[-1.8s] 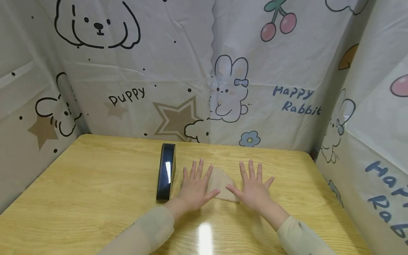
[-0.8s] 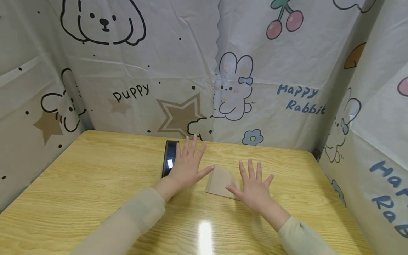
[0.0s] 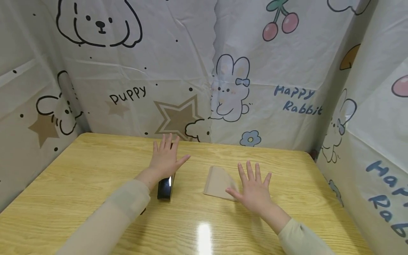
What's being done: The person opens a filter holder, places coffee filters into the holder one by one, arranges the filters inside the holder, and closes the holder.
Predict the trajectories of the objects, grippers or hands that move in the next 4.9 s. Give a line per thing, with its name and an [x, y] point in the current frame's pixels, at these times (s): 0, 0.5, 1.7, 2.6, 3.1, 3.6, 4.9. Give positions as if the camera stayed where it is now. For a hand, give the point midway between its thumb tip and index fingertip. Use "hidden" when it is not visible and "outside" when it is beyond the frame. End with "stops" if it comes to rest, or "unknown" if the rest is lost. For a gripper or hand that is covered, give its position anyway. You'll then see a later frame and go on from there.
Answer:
black filter holder with translucent lid: [165, 184] [167, 178] [185, 194] [196, 199] [200, 200] [202, 199] [198, 194]
left hand: [181, 145] [177, 147] [185, 165] [189, 170] [193, 172] [195, 172] [194, 180]

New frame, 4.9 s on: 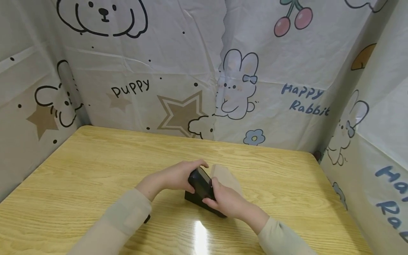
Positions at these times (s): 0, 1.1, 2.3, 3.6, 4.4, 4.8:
black filter holder with translucent lid: [202, 193] [202, 196] [200, 194] [189, 192] [184, 189] [183, 188]
left hand: [198, 179] [195, 183] [188, 186] [172, 183] [168, 180] [166, 179]
right hand: [202, 190] [190, 173] [204, 173] [213, 173] [219, 176] [221, 179]

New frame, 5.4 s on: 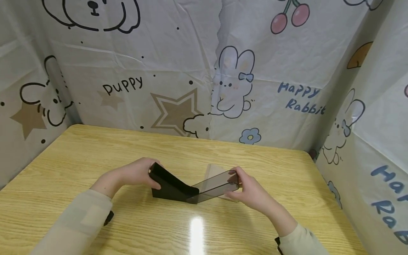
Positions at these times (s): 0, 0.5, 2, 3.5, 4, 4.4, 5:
brown paper coffee filter: [219, 181] [221, 182] [230, 172] [223, 148] [204, 147] [194, 151] [179, 158]
right hand: [222, 182] [229, 181] [235, 167] [233, 146] [217, 147] [208, 152] [194, 159]

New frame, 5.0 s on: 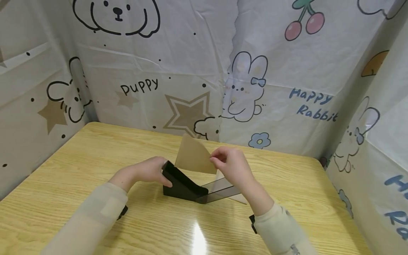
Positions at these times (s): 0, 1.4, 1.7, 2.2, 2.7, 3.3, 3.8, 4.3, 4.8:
brown paper coffee filter: [194, 157] [186, 169] [185, 172] [185, 175] [185, 177] [185, 178] [188, 179] stops
right hand: [206, 159] [195, 170] [194, 171] [193, 176] [192, 178] [192, 180] [217, 155] [245, 162] [232, 180]

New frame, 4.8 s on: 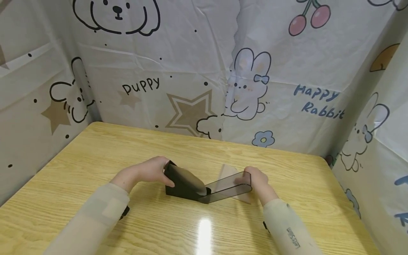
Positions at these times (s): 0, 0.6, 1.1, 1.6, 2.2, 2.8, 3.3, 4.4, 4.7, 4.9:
brown paper coffee filter: [234, 183] [235, 182] [238, 179] [242, 172] [245, 160] [244, 152] [242, 147] [216, 151] [208, 152] [204, 155]
right hand: [235, 180] [239, 179] [241, 174] [246, 166] [251, 156] [252, 148] [250, 144] [225, 147] [217, 149] [213, 151]

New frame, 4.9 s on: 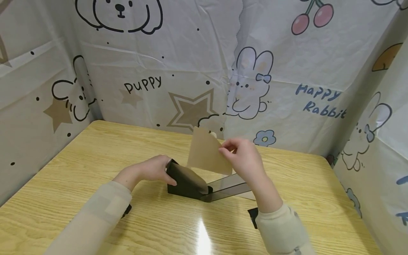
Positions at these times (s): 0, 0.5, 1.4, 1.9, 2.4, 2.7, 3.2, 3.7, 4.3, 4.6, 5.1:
brown paper coffee filter: [207, 154] [198, 158] [191, 167] [191, 171] [189, 173] [189, 174] [189, 176] [189, 176] [193, 178] stops
right hand: [215, 150] [206, 154] [197, 162] [195, 166] [194, 169] [194, 171] [193, 175] [192, 178] [200, 171] [224, 158] [241, 164]

